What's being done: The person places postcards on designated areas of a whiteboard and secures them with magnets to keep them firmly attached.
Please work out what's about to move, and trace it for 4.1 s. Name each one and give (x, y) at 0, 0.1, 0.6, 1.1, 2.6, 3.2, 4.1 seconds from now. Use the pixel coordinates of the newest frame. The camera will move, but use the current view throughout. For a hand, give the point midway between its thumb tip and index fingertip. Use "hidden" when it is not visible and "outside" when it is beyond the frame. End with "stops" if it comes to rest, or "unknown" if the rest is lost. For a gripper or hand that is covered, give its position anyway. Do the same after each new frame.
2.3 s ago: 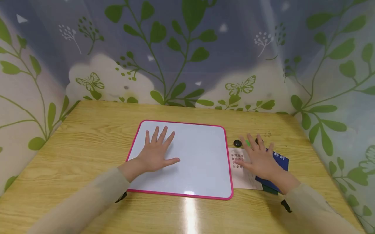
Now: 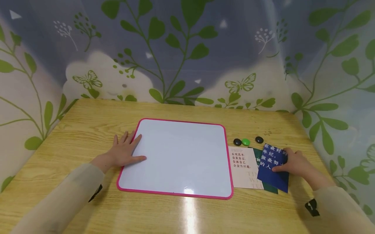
blue postcard: (274, 167) (274, 167) (274, 164) (275, 162) (214, 153) stops
right hand: (274, 157) (275, 157) (282, 153) (282, 150) (222, 138) (222, 134) (234, 132)

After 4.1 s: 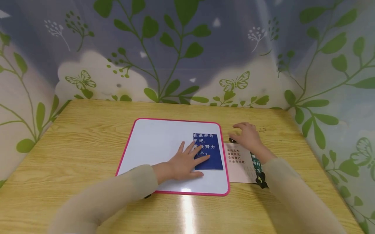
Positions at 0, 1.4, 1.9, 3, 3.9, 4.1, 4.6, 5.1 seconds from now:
black round magnet: (254, 136) (254, 136) (254, 137) (252, 135) (223, 133) (216, 134) (210, 135) (208, 136)
right hand: (230, 129) (251, 132) (253, 136) (249, 134) (222, 133) (216, 133) (209, 134) (208, 136)

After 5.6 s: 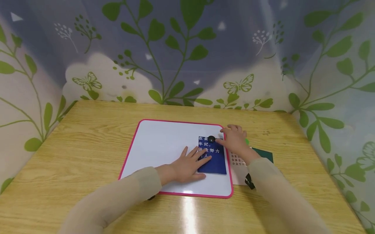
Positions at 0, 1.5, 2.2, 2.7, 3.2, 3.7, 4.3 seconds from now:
pale pink postcard: (240, 168) (244, 166) (246, 165) (248, 164) (252, 163) (243, 155) (209, 148)
left hand: (208, 163) (149, 145) unknown
right hand: (217, 134) (244, 153) (246, 152) (250, 150) (256, 148) (249, 142) (219, 134)

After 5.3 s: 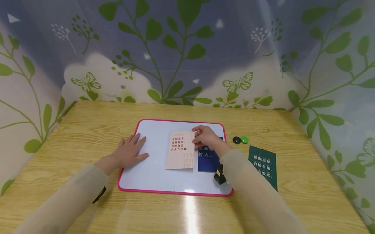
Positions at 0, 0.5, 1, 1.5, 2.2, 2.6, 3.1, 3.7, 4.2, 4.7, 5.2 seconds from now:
green round magnet: (245, 140) (245, 140) (245, 140) (245, 140) (245, 140) (245, 140) (245, 139) (245, 139) (244, 135) (229, 129) (209, 127)
right hand: (192, 135) (192, 134) (203, 128) (215, 127) (235, 130) (243, 134) (243, 138) (241, 140) (241, 135) (226, 130) (207, 128)

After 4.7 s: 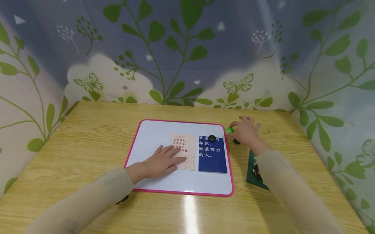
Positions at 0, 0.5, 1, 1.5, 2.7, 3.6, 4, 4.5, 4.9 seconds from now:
green round magnet: (230, 130) (209, 128) (192, 131) (186, 135) stops
right hand: (227, 130) (208, 128) (192, 131) (185, 134) (183, 133) (198, 123) (211, 127) (230, 133) (242, 137)

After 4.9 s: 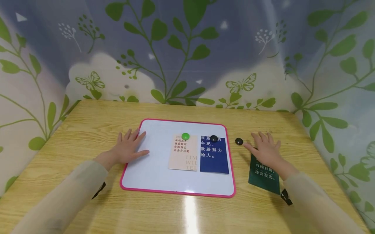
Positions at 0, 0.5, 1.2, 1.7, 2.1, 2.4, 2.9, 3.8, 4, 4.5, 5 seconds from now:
dark green postcard: (264, 173) (263, 169) (264, 168) (263, 168) (263, 167) (259, 163) (240, 154) (180, 144) (170, 146) (160, 147) (158, 149)
right hand: (245, 137) (260, 155) (264, 158) (267, 154) (270, 152) (266, 148) (247, 138) (192, 128) (184, 129) (173, 129) (185, 121)

